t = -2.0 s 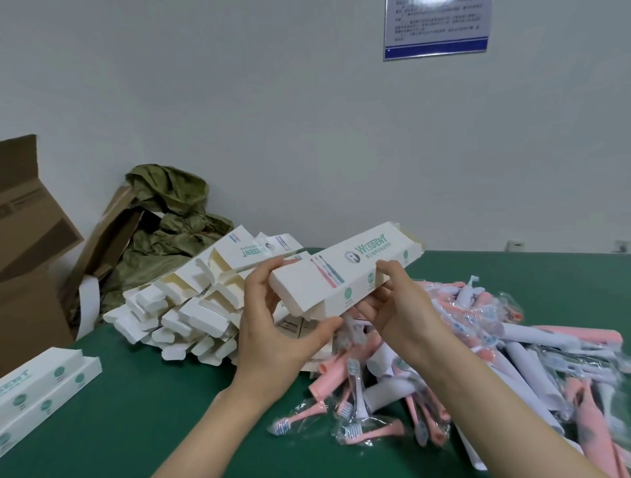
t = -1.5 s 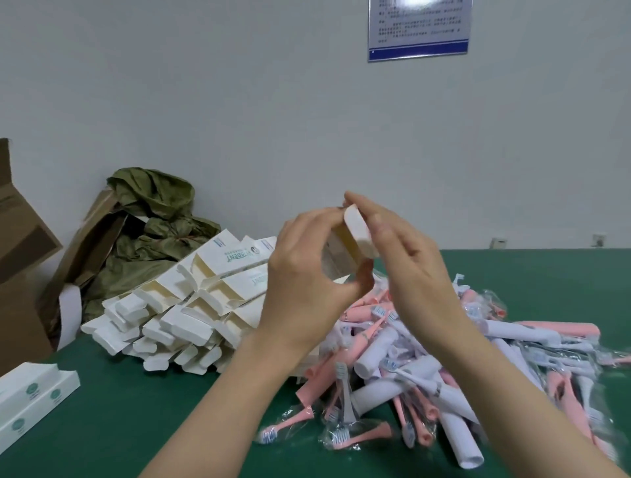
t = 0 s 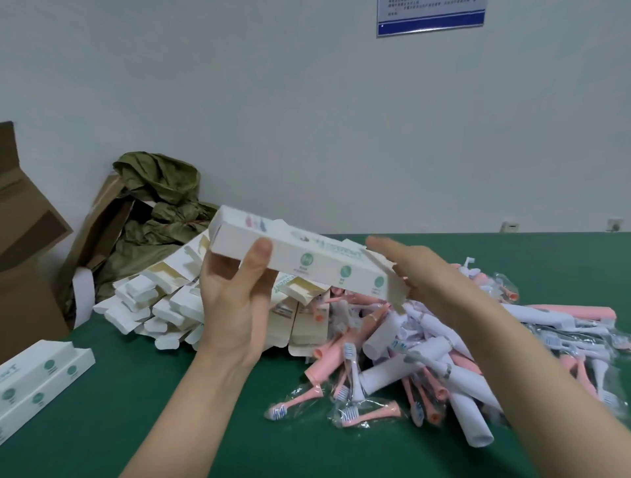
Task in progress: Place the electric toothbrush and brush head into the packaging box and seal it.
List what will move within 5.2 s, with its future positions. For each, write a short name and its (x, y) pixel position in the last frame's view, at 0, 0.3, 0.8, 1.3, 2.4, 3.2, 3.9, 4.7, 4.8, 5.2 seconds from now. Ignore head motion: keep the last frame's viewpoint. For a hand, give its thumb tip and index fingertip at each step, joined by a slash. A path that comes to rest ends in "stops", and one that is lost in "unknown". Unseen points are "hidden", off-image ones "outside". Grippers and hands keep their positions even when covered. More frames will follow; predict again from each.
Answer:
white Wisdent packaging box: (306, 256) (306, 261) (240, 354) (241, 356) (265, 340) (238, 341) (235, 333) (233, 350) stops
white electric toothbrush: (439, 329) (439, 329) (439, 329) (439, 329) (444, 312) (381, 244) hidden hidden hidden hidden
wrapped white brush head: (353, 372) (353, 372) (353, 372) (353, 372) (353, 372) (353, 372) (353, 372) (324, 273) (311, 281) (287, 301)
left hand: (279, 241)/(257, 213) (253, 264)/(242, 245) (318, 335)/(295, 290) (300, 318)/(291, 320) (325, 330)/(314, 286) (302, 313)/(284, 277) (290, 303)/(266, 262) (311, 318)/(284, 279) stops
right hand: (365, 238)/(365, 270) (365, 250)/(363, 261) (309, 289)/(302, 296) (304, 300)/(299, 299) (426, 304)/(433, 310) (413, 229)/(418, 218) (296, 295)/(286, 283) (334, 266)/(331, 262) (325, 270)/(319, 270) (294, 298)/(276, 286)

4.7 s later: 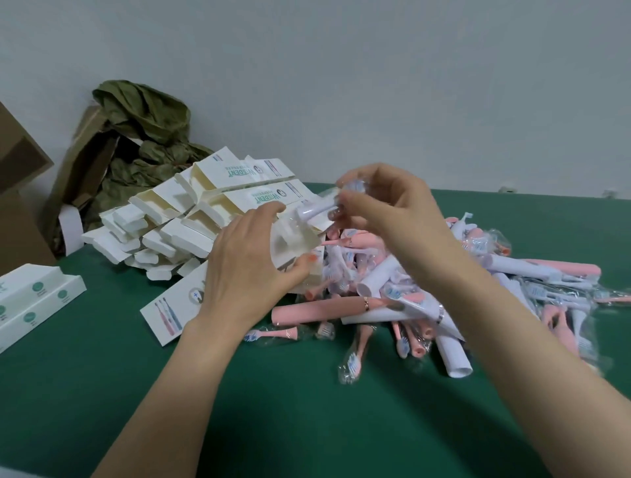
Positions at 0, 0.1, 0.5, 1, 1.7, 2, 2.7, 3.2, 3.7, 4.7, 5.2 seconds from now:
white Wisdent packaging box: (229, 278) (230, 278) (226, 279) (222, 280) (227, 281) (227, 281) (229, 279) (233, 273) (251, 263) stops
wrapped white brush head: (327, 202) (312, 211) (286, 230) hidden hidden hidden hidden hidden hidden hidden hidden
wrapped white brush head: hidden hidden hidden hidden (372, 181) (313, 223) (283, 229) hidden hidden hidden hidden
left hand: (309, 251)/(282, 212) (310, 250)/(279, 210) (306, 252)/(279, 212) (299, 262)/(273, 211) (305, 267)/(282, 219) (306, 266)/(283, 220) (310, 272)/(285, 216) (306, 258)/(277, 209) (314, 266)/(285, 212) (298, 266)/(266, 229) (301, 270)/(273, 222)
right hand: (338, 196)/(336, 192) (327, 202)/(321, 201) (293, 229)/(275, 216) (306, 232)/(276, 232) (375, 156)/(376, 164) (325, 208)/(325, 207) (284, 231)/(280, 232) (304, 232)/(299, 199) (314, 212)/(307, 203) (299, 233)/(302, 196) (312, 224)/(297, 200)

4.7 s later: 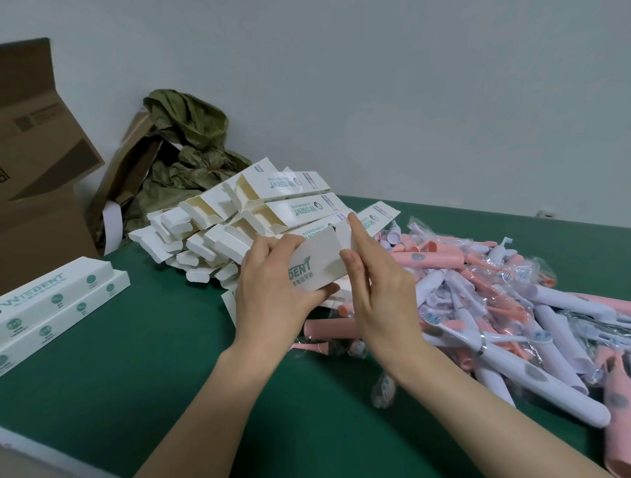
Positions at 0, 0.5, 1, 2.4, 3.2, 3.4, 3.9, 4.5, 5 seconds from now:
white Wisdent packaging box: (292, 273) (289, 277) (290, 275) (290, 275) (280, 282) (280, 282) (284, 274) (277, 285) (274, 258)
left hand: (335, 281)/(307, 242) (339, 285)/(314, 236) (347, 284)/(317, 231) (350, 275)/(315, 219) (348, 275)/(311, 224) (347, 274)/(314, 226) (368, 246)/(345, 206) (356, 248)/(326, 214) (329, 271)/(310, 215)
right hand: (344, 250)/(346, 213) (356, 241)/(344, 216) (360, 235)/(351, 207) (361, 228)/(334, 203) (356, 232)/(338, 197) (360, 223)/(336, 202) (358, 226)/(339, 197) (339, 242)/(324, 207) (366, 223)/(356, 186)

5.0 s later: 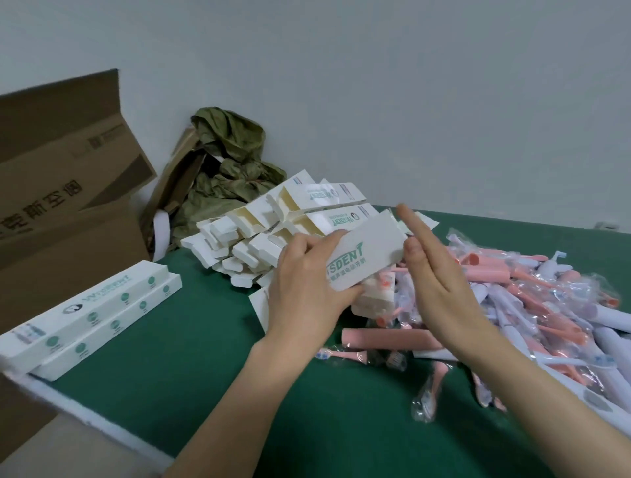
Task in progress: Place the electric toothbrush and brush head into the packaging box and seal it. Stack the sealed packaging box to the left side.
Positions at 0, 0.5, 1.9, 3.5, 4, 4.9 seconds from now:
white Wisdent packaging box: (330, 268) (79, 275) (167, 255) stops
white Wisdent packaging box: (414, 225) (414, 225) (439, 223) (431, 188) (487, 147) (544, 150)
left hand: (367, 281)/(349, 226) (135, 277)/(96, 265) (444, 261)/(453, 180) (437, 200)/(395, 143) (474, 151)/(451, 111) (535, 210)/(518, 117)
right hand: (406, 235)/(397, 199) (331, 324)/(314, 314) (434, 252)/(431, 193) (421, 218)/(389, 229) (432, 207)/(459, 152) unknown

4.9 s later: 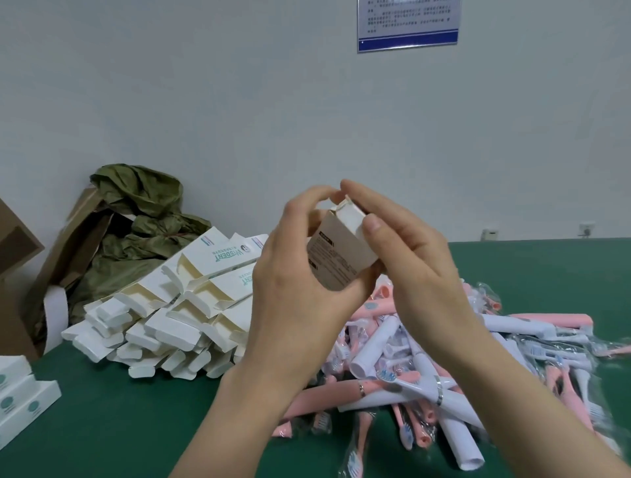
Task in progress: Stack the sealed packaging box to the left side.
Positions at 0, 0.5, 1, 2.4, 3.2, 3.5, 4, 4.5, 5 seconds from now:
white Wisdent packaging box: (337, 246) (318, 267) (250, 260) (253, 361) (236, 351) (210, 372) (217, 380) (193, 388) (206, 390)
white electric toothbrush: (378, 345) (378, 345) (378, 345) (378, 345) (354, 338) (378, 243) (303, 302) hidden hidden
wrapped white brush head: hidden hidden hidden hidden hidden hidden hidden (335, 308) (335, 277)
left hand: (391, 263)/(355, 189) (361, 275)/(328, 235) (284, 221)/(222, 174) (324, 355)/(319, 323) (292, 306)/(273, 280) (294, 324)/(276, 296) (298, 333)/(281, 307) (279, 335)/(257, 302) (296, 353)/(269, 298)

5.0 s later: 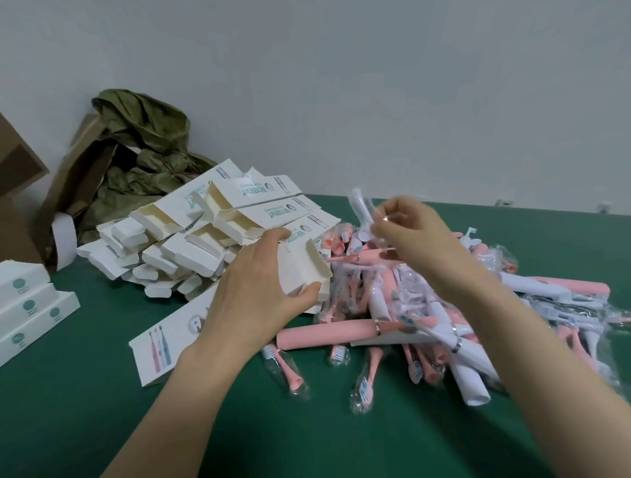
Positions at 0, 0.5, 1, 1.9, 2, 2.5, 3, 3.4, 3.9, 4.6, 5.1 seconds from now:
white Wisdent packaging box: (227, 310) (227, 313) (245, 303) (242, 302) (243, 300) (240, 295) (245, 293) (244, 291) (257, 283) (267, 280) (270, 280)
wrapped white brush head: (365, 214) (311, 269) (322, 251) hidden hidden hidden hidden hidden hidden hidden hidden
wrapped white brush head: hidden hidden hidden (426, 277) (412, 257) (326, 250) (305, 249) hidden hidden hidden hidden
left hand: (317, 285)/(292, 230) (322, 291)/(297, 233) (330, 294)/(308, 235) (325, 296)/(302, 238) (326, 294)/(302, 236) (330, 283)/(296, 227) (325, 290)/(297, 224) (326, 285)/(293, 229) (320, 290)/(302, 215) (321, 286)/(297, 237) (321, 287)/(299, 240)
right hand: (371, 224)/(369, 223) (326, 255)/(305, 250) (305, 252)/(335, 234) (447, 279)/(443, 281) (422, 253)/(422, 257) (348, 251)/(348, 269) (309, 257)/(308, 223) (330, 262)/(292, 252) (329, 236)/(332, 272) (336, 244)/(315, 222) (337, 238)/(315, 214)

